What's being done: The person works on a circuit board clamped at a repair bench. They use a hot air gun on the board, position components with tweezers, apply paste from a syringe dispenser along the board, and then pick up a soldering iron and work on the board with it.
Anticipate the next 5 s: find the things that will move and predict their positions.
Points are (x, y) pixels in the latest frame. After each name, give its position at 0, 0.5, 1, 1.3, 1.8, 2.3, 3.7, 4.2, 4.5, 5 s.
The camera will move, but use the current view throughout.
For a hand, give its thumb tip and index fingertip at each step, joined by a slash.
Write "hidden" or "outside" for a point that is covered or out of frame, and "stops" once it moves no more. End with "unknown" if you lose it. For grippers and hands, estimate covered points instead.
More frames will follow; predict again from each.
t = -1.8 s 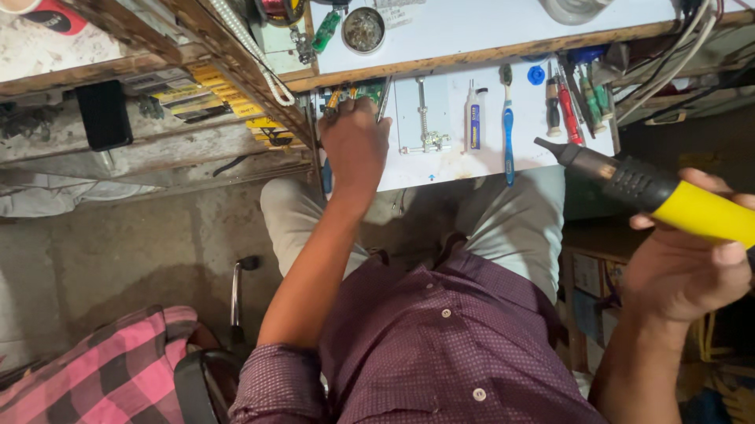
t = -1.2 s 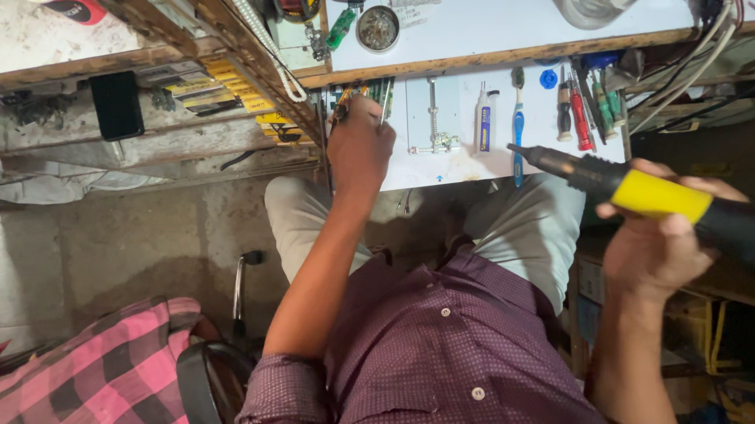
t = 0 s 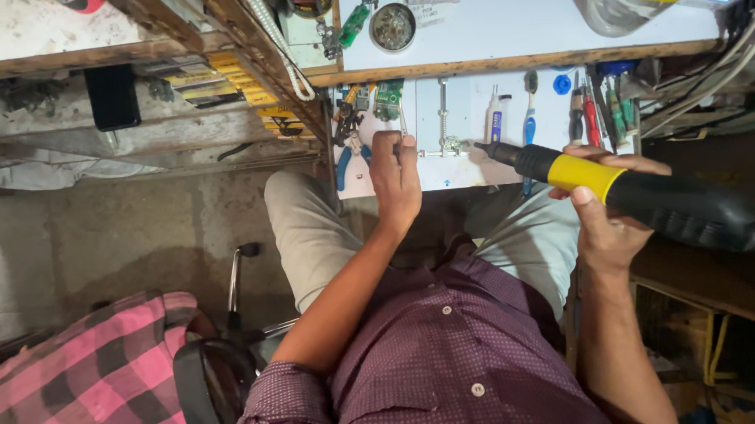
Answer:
yellow and black hot air gun: (608, 185) (618, 199) (615, 186) (610, 178) (587, 168) (580, 174) (561, 170) (560, 171) (558, 171) (567, 171)
metal tweezers: (402, 127) (402, 153) (410, 155) (410, 148) (389, 144) (386, 148) (398, 158) stops
left hand: (408, 140)/(405, 145) (410, 165)/(407, 169) (406, 167)/(402, 156) (396, 153)/(394, 144) (393, 143)/(381, 132) (398, 151)/(384, 139) (412, 164)/(401, 157) stops
right hand: (577, 188)/(615, 167) (597, 200)/(626, 179) (572, 187)/(629, 168) (576, 178)/(620, 159) (543, 169)/(584, 151) (534, 174)/(573, 156) (514, 172)/(548, 156) (514, 170)/(538, 161) (513, 172)/(541, 155) (521, 170)/(546, 158)

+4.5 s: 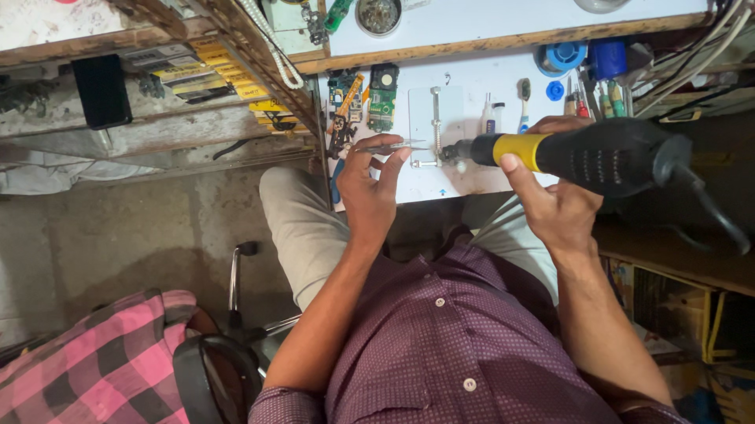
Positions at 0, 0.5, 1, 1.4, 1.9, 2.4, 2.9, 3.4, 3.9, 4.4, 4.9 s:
yellow and black hot air gun: (551, 153) (560, 153) (563, 156) (555, 157) (554, 153) (551, 154) (555, 149) (550, 147) (553, 144) (563, 133) (562, 132)
right hand: (506, 157)/(534, 138) (514, 154)/(538, 141) (518, 156)/(543, 143) (511, 157)/(536, 142) (508, 154)/(535, 142) (508, 155)/(536, 136) (510, 151)/(537, 137) (505, 150)/(531, 138) (512, 147)/(536, 136) (521, 139)/(544, 125) (521, 138)/(547, 121)

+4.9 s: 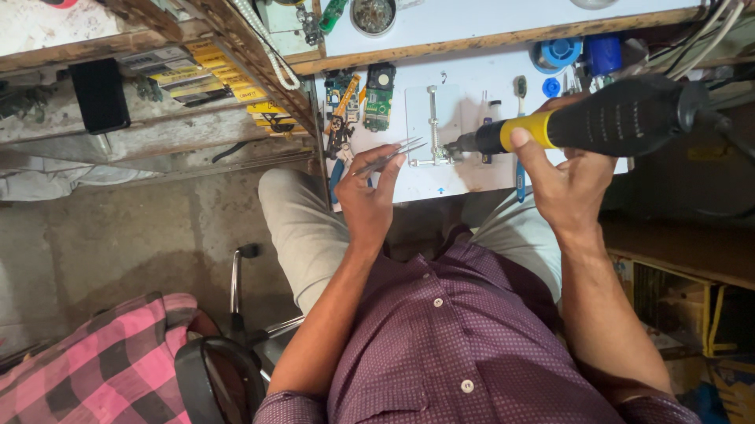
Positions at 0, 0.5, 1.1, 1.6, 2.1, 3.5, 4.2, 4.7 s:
left hand: (401, 160)/(391, 150) (398, 159)/(391, 150) (403, 163)/(395, 151) (409, 164)/(400, 153) stops
right hand: (519, 135)/(544, 117) (516, 137)/(538, 123) (512, 137)/(536, 124) (508, 141)/(528, 127) (511, 137)/(535, 122) (517, 133)/(538, 121) (514, 136)/(541, 111) (511, 133)/(535, 120)

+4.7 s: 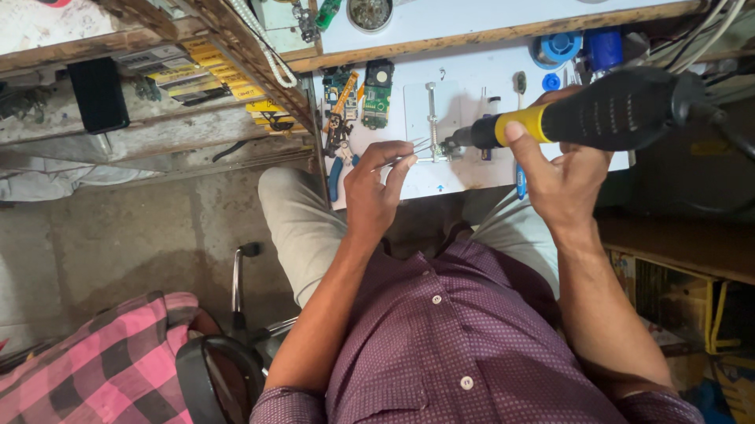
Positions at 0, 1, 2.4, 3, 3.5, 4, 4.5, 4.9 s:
right hand: (510, 130)/(535, 116) (522, 129)/(550, 112) (521, 130)/(546, 114) (519, 131)/(544, 113) (513, 131)/(536, 116) stops

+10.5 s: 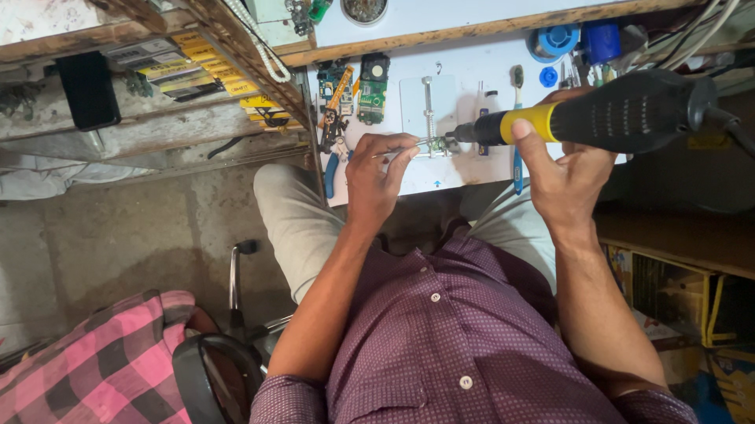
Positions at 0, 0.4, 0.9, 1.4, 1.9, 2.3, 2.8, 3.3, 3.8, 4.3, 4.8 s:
yellow and black hot air gun: (563, 121) (565, 121) (565, 122) (566, 123) (568, 126) (574, 128) (654, 141) stops
metal tweezers: (403, 148) (402, 146) (401, 146) (400, 145) (391, 142) (377, 144) (374, 149) stops
left hand: (415, 151)/(411, 141) (413, 148)/(408, 140) (411, 150)/(407, 140) (410, 148)/(407, 139) (401, 143)/(396, 135) (385, 146)/(381, 138) (382, 151)/(374, 143) (384, 153)/(373, 147) (381, 149)/(373, 141) (384, 149)/(376, 143) (378, 151)/(370, 144)
right hand: (521, 128)/(545, 112) (523, 127)/(547, 111) (521, 129)/(548, 112) (522, 127)/(548, 111) (522, 133)/(549, 116) (528, 132)/(556, 120) (637, 145)/(691, 131) (640, 149)/(689, 134) (641, 150)/(689, 135) (641, 148)/(691, 133) (643, 146)/(690, 129)

